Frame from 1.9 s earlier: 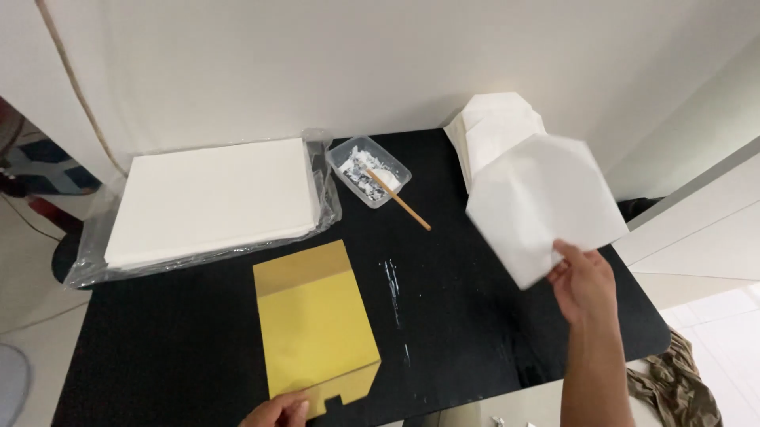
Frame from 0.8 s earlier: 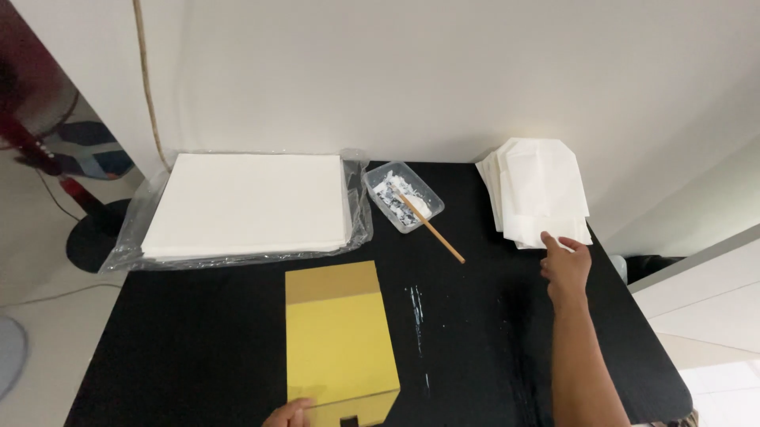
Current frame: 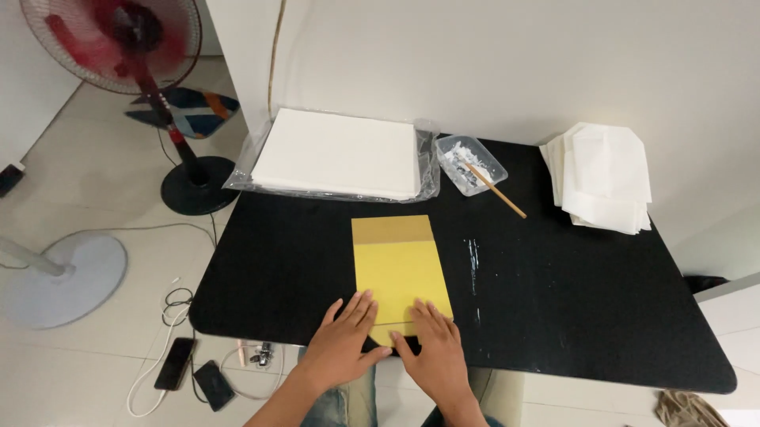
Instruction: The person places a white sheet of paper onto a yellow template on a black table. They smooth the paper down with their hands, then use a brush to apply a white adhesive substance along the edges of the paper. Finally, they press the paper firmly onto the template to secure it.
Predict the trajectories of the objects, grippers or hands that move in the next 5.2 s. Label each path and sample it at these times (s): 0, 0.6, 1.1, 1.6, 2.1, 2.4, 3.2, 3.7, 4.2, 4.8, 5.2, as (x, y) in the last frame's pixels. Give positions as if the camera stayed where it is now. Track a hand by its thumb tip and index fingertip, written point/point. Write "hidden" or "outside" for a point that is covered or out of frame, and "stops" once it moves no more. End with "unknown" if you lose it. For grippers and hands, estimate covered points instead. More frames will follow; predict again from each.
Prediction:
yellow cardboard template: (399, 275) (397, 300) (394, 328) (394, 303) (390, 272) stops
white paper sheet: (338, 152) (338, 152) (338, 152) (338, 152) (338, 152) (338, 152) (338, 152) (338, 152) (340, 151) (341, 151) (312, 133)
left hand: (391, 348)/(377, 303) (377, 355)/(344, 313) (365, 319)/(335, 269) (388, 303)/(377, 265) (383, 268)/(376, 238) (386, 254)/(375, 246) (397, 197)/(392, 184) (397, 197)/(391, 184) (394, 190)/(390, 178) (386, 169)/(387, 177) (310, 138)/(300, 161)
right hand: (393, 337)/(407, 311) (397, 361)/(438, 328) (428, 321)/(478, 281) (392, 298)/(422, 273) (387, 265)/(417, 247) (391, 306)/(423, 274) (393, 325)/(414, 299) (392, 328)/(416, 303) (391, 326)/(415, 300) (379, 331)/(415, 297) (370, 364)/(403, 302)

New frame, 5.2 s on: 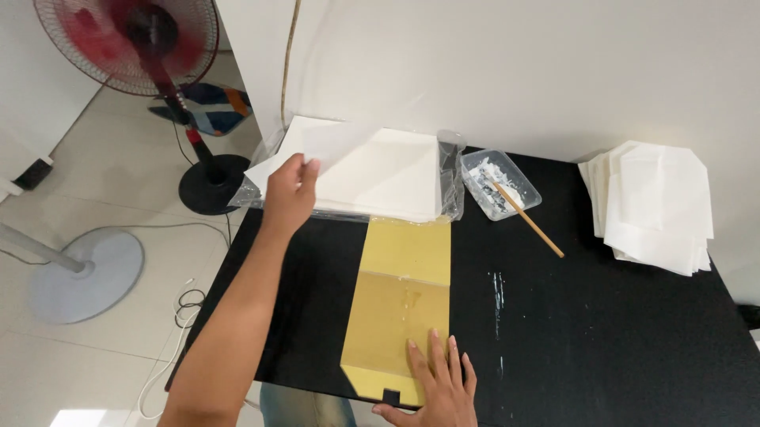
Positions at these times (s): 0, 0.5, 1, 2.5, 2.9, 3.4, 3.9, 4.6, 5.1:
yellow cardboard template: (401, 302) (401, 302) (401, 302) (394, 298) (389, 300) (391, 300) (385, 296) (382, 293) (378, 293)
white paper sheet: (318, 152) (277, 271) (295, 314) (341, 398) (351, 391) (334, 373) (348, 383) (357, 385) (357, 385)
left hand: (315, 160)/(303, 184) (297, 334)/(278, 340) (289, 325)/(287, 307) (348, 358)/(342, 306) (326, 309)/(299, 276) (315, 343)/(306, 307) (333, 341)/(319, 304) stops
right hand: (372, 405)/(411, 342) (381, 402)/(403, 349) (400, 391)/(402, 356) (416, 366)/(415, 348) (394, 375)/(393, 363) (398, 376)/(399, 372) stops

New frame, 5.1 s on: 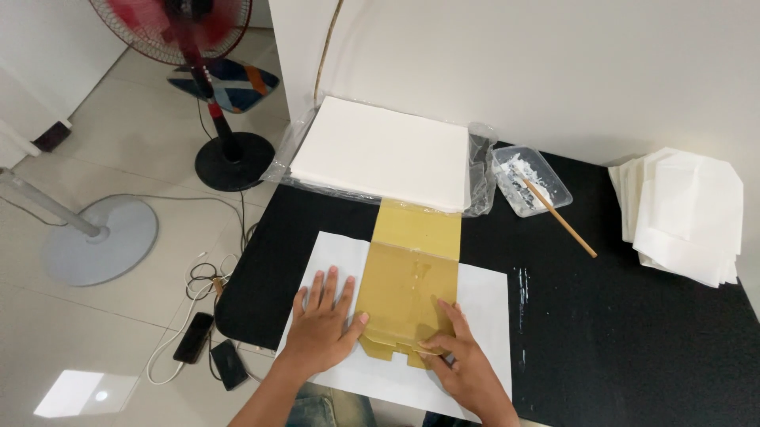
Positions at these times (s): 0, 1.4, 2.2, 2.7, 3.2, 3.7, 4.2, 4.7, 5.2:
yellow cardboard template: (411, 276) (403, 306) (416, 307) stops
white paper sheet: (386, 364) (371, 358) (369, 353) (370, 356) (374, 358) (373, 362) (377, 337) (400, 337) (401, 324)
left hand: (364, 315)/(351, 278) (319, 270)/(304, 262) (318, 261)/(313, 256) (345, 248)/(330, 261) (353, 244)/(336, 257) (355, 247)/(338, 260) (403, 263)/(388, 271) (414, 297)/(399, 284) (403, 330)/(391, 275)
right hand: (422, 357)/(425, 355) (421, 340)/(451, 304) stops

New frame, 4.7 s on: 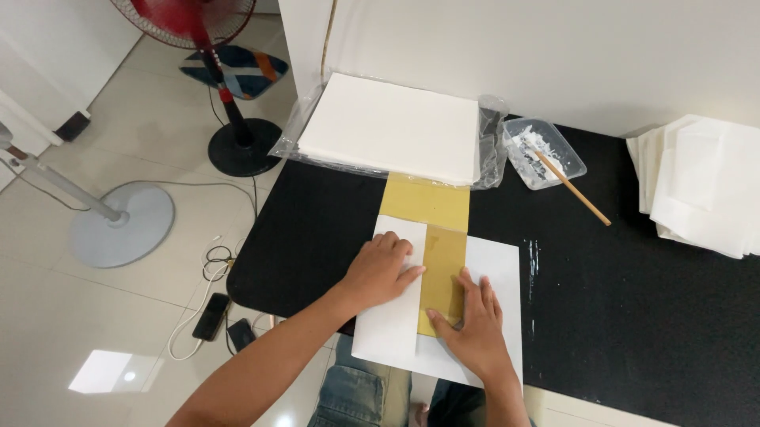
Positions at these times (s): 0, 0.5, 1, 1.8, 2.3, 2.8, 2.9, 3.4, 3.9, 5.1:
white paper sheet: (408, 308) (410, 296) (407, 289) (410, 284) (409, 286) (411, 285) (412, 283) (414, 284) (413, 287) (411, 290)
left hand: (422, 269)/(408, 257) (412, 302)/(399, 249) (410, 297)/(396, 247) (387, 350)/(390, 291) (358, 341)/(372, 306) (403, 308)/(404, 229) (403, 308)/(405, 226) (403, 309)/(409, 221) (414, 273)/(405, 219) (414, 279)/(406, 218)
right hand: (428, 311)/(456, 278) (428, 309)/(455, 275) (426, 279)/(452, 250) (408, 230)/(430, 234) (409, 231)/(431, 236) (413, 233)/(427, 236) (417, 231)/(431, 234) (447, 277)/(465, 242) (442, 320)/(439, 300) (435, 325)/(437, 308)

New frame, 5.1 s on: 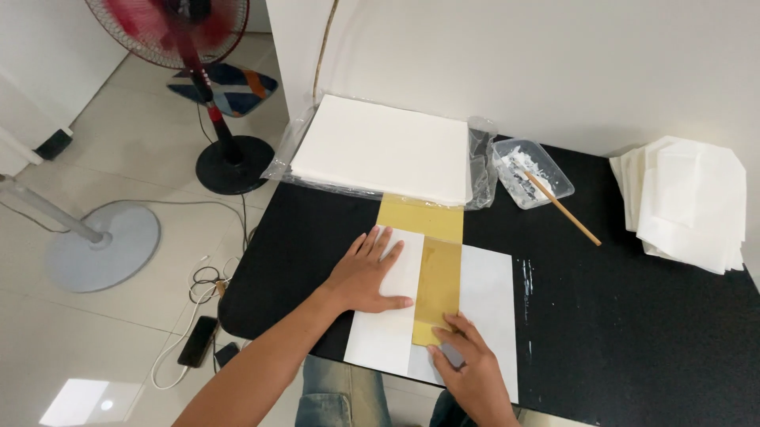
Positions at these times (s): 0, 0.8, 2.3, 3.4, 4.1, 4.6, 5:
left hand: (411, 303)/(401, 241) (412, 304)/(402, 241) (388, 338)/(390, 294) (409, 310)/(406, 255) (408, 326)/(409, 254) (408, 328)/(409, 253) (425, 301)/(409, 249)
right hand: (433, 350)/(435, 332) (434, 346)/(441, 328) (405, 260)/(418, 234) (455, 261)/(471, 235) (503, 280)/(510, 303) (438, 259)/(435, 275) (428, 258)/(426, 276)

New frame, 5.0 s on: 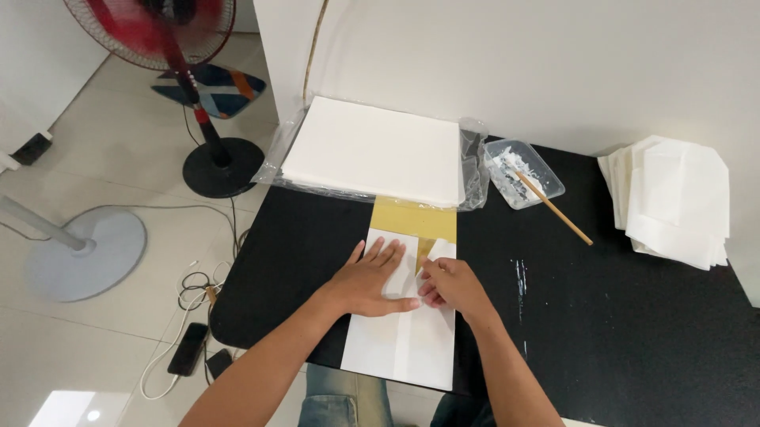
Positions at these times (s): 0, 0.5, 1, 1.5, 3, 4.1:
left hand: (421, 305)/(403, 252) (417, 295)/(413, 256) (414, 295)/(410, 256) (414, 299)/(410, 255) (419, 337)/(407, 258) (414, 336)/(409, 254)
right hand: (423, 261)/(421, 279) (427, 282)/(422, 286) (440, 336)/(441, 304) (440, 371)/(444, 327) (453, 282)/(451, 266) (447, 405)/(445, 370)

